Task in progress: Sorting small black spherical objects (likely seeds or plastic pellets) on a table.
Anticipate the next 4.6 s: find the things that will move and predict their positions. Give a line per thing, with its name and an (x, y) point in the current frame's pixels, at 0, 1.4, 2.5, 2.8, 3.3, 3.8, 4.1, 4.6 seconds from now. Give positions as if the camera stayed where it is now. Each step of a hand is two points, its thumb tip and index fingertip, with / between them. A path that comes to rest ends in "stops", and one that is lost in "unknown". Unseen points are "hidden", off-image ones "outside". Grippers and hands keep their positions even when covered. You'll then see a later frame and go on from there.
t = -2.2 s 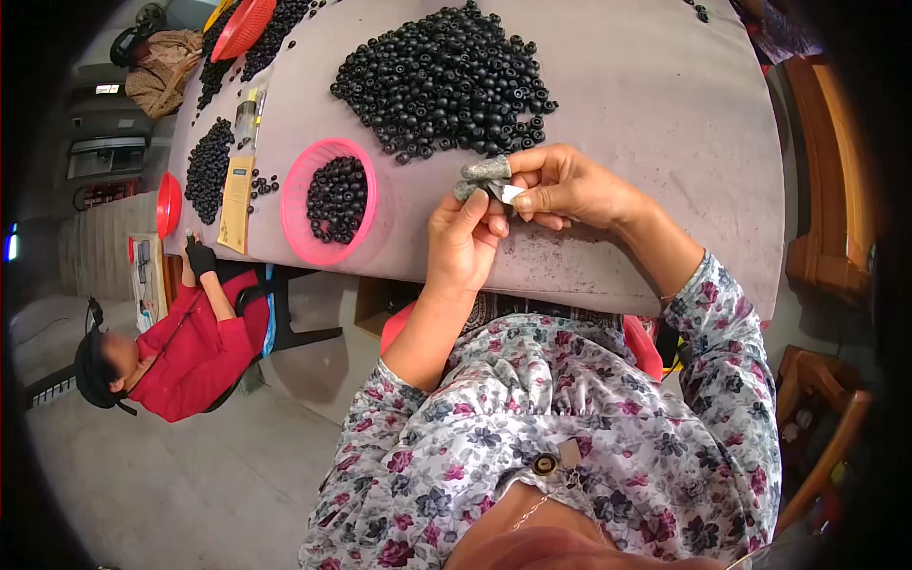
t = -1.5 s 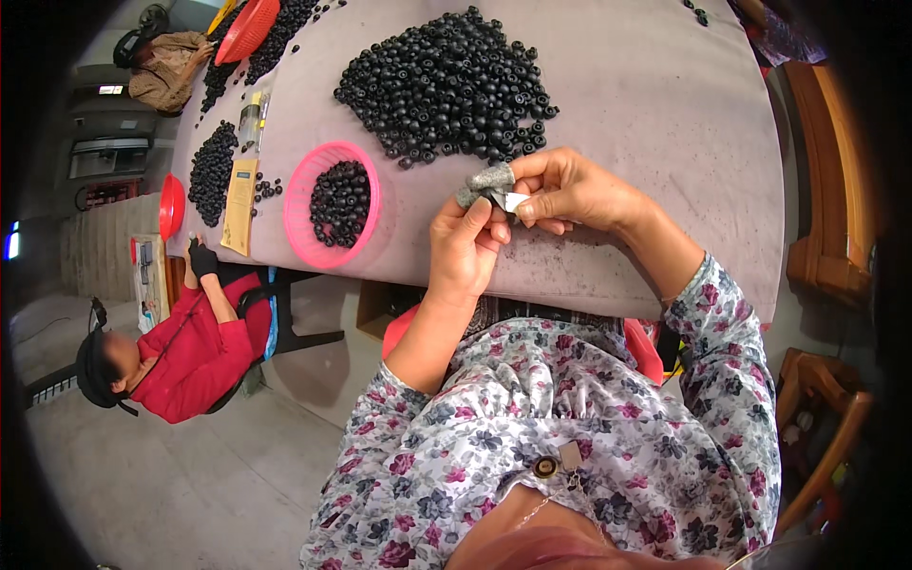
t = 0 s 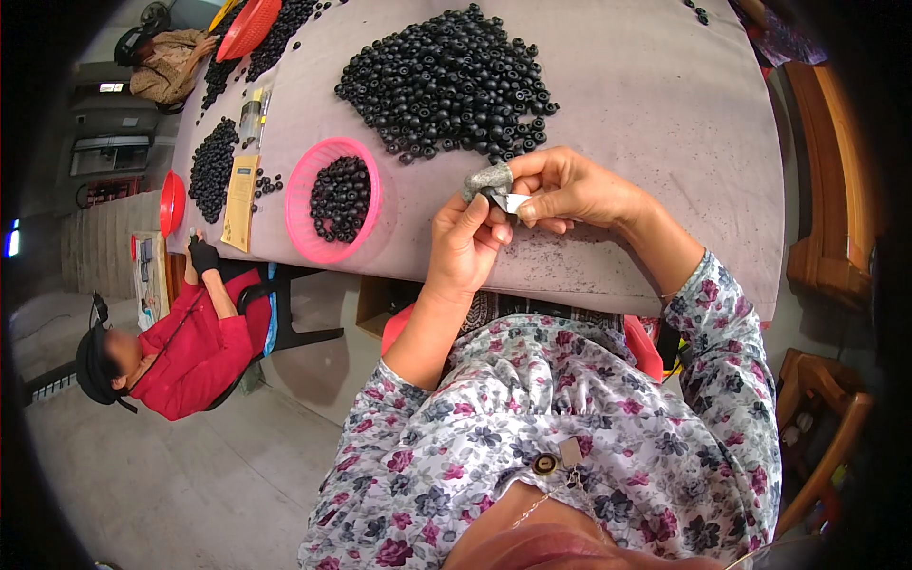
small white-wrapped blade: (514, 202) (514, 206) (529, 135) (528, 131) (521, 138) (521, 144) stops
black bead: hidden hidden (520, 192) (520, 192) (515, 197) (500, 202) (494, 195) (494, 192)
left hand: (473, 196)/(494, 192) (469, 190)/(488, 200) (338, 194)/(341, 192) (455, 202)/(445, 202) (514, 205)/(498, 200) (502, 211)/(491, 205) (493, 205)/(482, 203) (490, 197)/(479, 185)
right hand: (521, 217)/(492, 200) (522, 217)/(492, 203) (530, 145)/(514, 141) (530, 140)/(516, 139) (523, 150)/(504, 134) (523, 154)/(509, 146) stops

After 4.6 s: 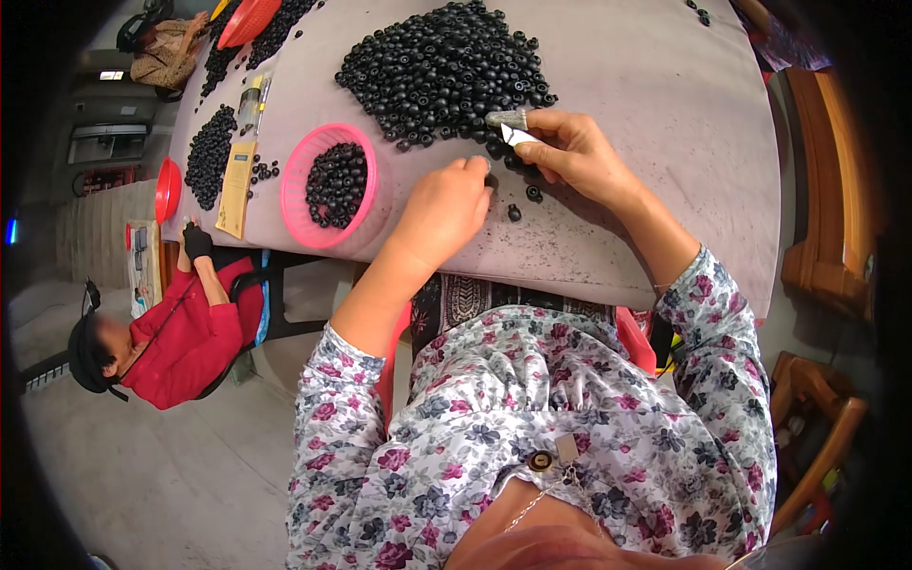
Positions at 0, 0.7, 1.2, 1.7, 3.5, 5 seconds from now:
small white-wrapped blade: (516, 137) (507, 185) (507, 187) (509, 183) (517, 186) (522, 192)
left hand: (486, 187)/(475, 174) (468, 168)/(489, 171) (465, 172)/(482, 179) (464, 171)/(482, 175) (473, 175)/(494, 181) (478, 186)/(502, 182)
right hand: (518, 147)/(505, 139) (510, 198)/(477, 165) (511, 199)/(482, 176) (512, 196)/(486, 177) (522, 198)/(495, 183) (529, 207)/(498, 189)

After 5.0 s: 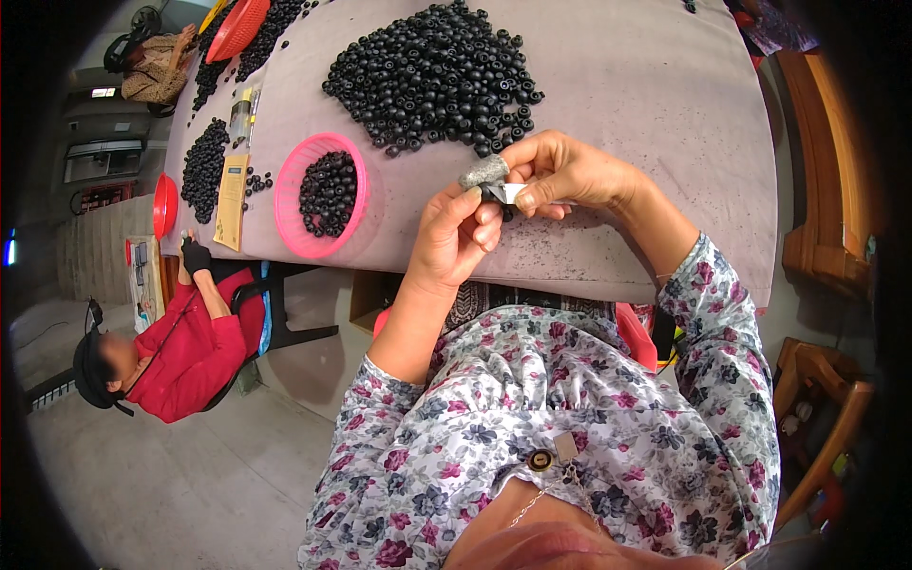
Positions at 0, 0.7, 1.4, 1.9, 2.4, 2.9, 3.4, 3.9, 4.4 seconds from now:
small white-wrapped blade: (510, 192) (510, 139) (498, 155) (495, 172) (495, 189) stops
black bead: (507, 214) (507, 214) (490, 221) (460, 172) (468, 174) (475, 178) stops
left hand: (466, 188)/(490, 183) (468, 206)/(460, 203) (493, 230)/(483, 217) (447, 171)/(456, 171) (449, 176)/(464, 181) (453, 175)/(473, 185) stops
right hand: (518, 207)/(487, 191) (512, 145)/(499, 143) (503, 166)/(494, 166) (499, 184)/(473, 161) (497, 200)/(474, 175) (494, 201)/(472, 180) (500, 202)/(473, 177) (498, 201)/(477, 183) (498, 199)/(482, 192)

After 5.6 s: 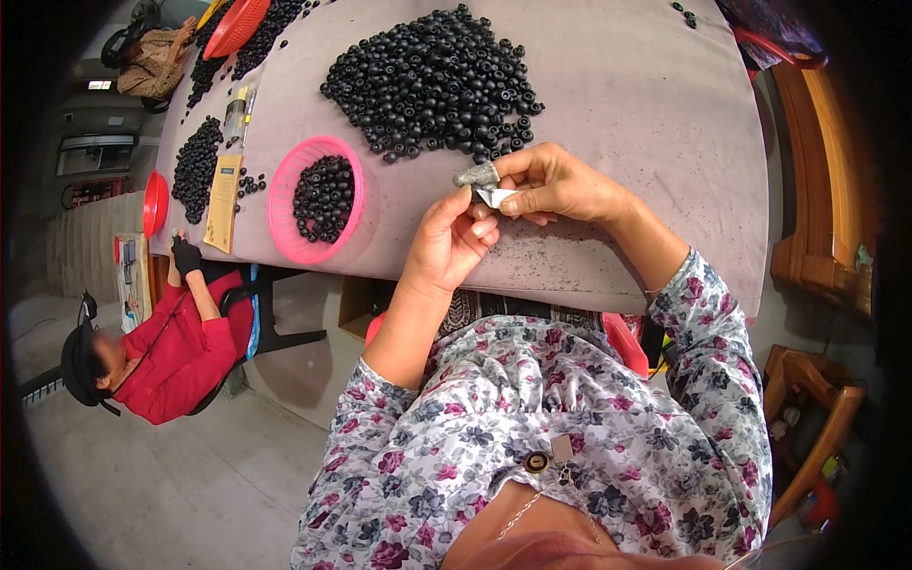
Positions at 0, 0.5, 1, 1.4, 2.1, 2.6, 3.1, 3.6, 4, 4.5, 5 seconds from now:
small white-wrapped blade: (497, 197) (523, 115) (516, 123) (514, 126) (493, 185) (492, 200) stops
black bead: hidden (518, 208) (527, 211) (534, 214) (459, 180) (467, 186) (472, 179) (472, 180) (472, 183) stops
left hand: (458, 187)/(480, 189) (324, 193)/(312, 197) (518, 206)/(494, 207) (531, 226)/(525, 214) (445, 181)/(455, 179) (447, 180)/(463, 189) (451, 176)/(470, 187) (448, 180)/(466, 191) (452, 182)/(469, 190) (451, 184)/(478, 187) (452, 186)/(481, 189)
right hand: (501, 208)/(481, 201) (520, 124)/(510, 123) (515, 132)/(508, 135) (511, 138)/(502, 131) (496, 197)/(473, 168) (497, 215)/(465, 184) (492, 208)/(472, 190) (495, 208)/(469, 185) (496, 206)/(474, 191) stops

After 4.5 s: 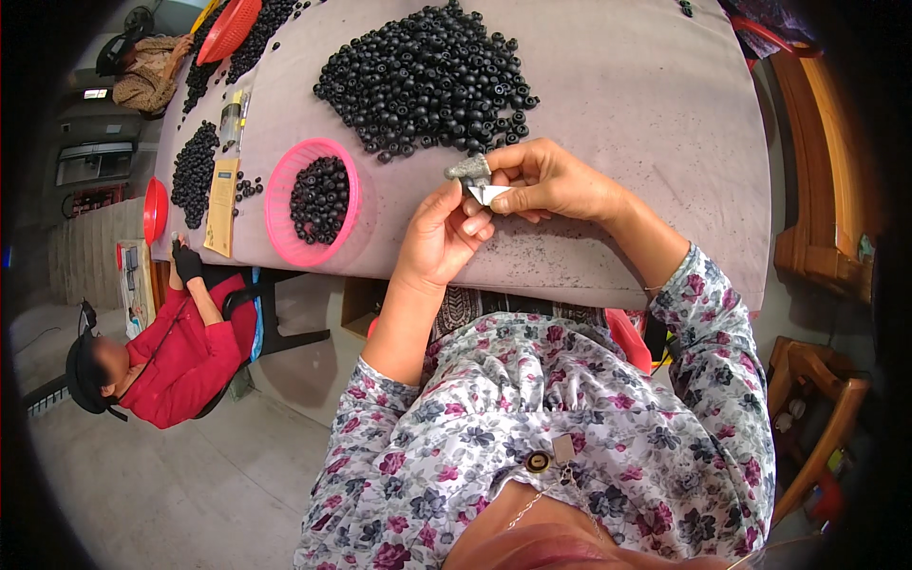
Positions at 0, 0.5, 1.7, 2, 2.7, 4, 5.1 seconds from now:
small white-wrapped blade: (489, 194) (489, 196) (492, 200) (492, 198) (490, 196) (487, 193) (507, 128)
left hand: (448, 182)/(475, 185) (448, 185)/(478, 186) (451, 189)/(473, 191) (452, 185)/(474, 191) (453, 183)/(475, 187) (448, 183)/(478, 180) (353, 199)/(347, 187)
right hand: (492, 206)/(469, 190) (493, 207)/(470, 194) (494, 213)/(472, 200) (495, 210)/(474, 199) (494, 208)/(472, 195) (492, 202)/(465, 184) (508, 141)/(486, 126)

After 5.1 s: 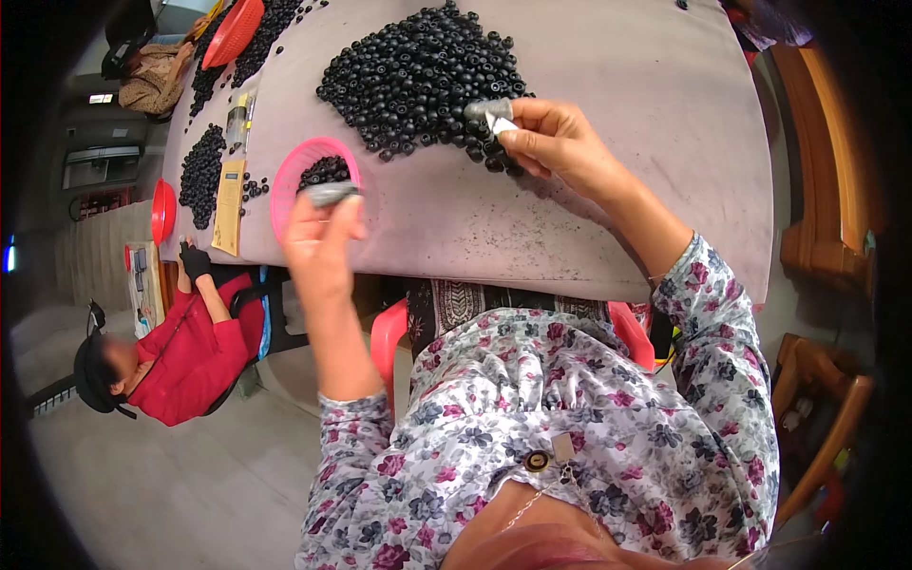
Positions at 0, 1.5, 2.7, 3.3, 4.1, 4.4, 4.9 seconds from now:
small white-wrapped blade: (500, 124) (500, 117) (489, 168) (486, 184) (485, 185) (488, 178) (512, 103)
black bead: hidden hidden (457, 172) (464, 179) (466, 181) (471, 183) (478, 186)
left hand: (352, 198)/(345, 187) (491, 174)/(482, 168) (444, 174)/(457, 175) (445, 176)/(463, 178) (446, 179)/(466, 182) (450, 182)/(473, 184) (462, 185)/(478, 189)
right hand: (501, 136)/(479, 123) (498, 126)/(492, 127) (492, 178)/(461, 146) (491, 196)/(467, 181) (493, 195)/(469, 187) (491, 186)/(472, 181) (511, 109)/(503, 110)

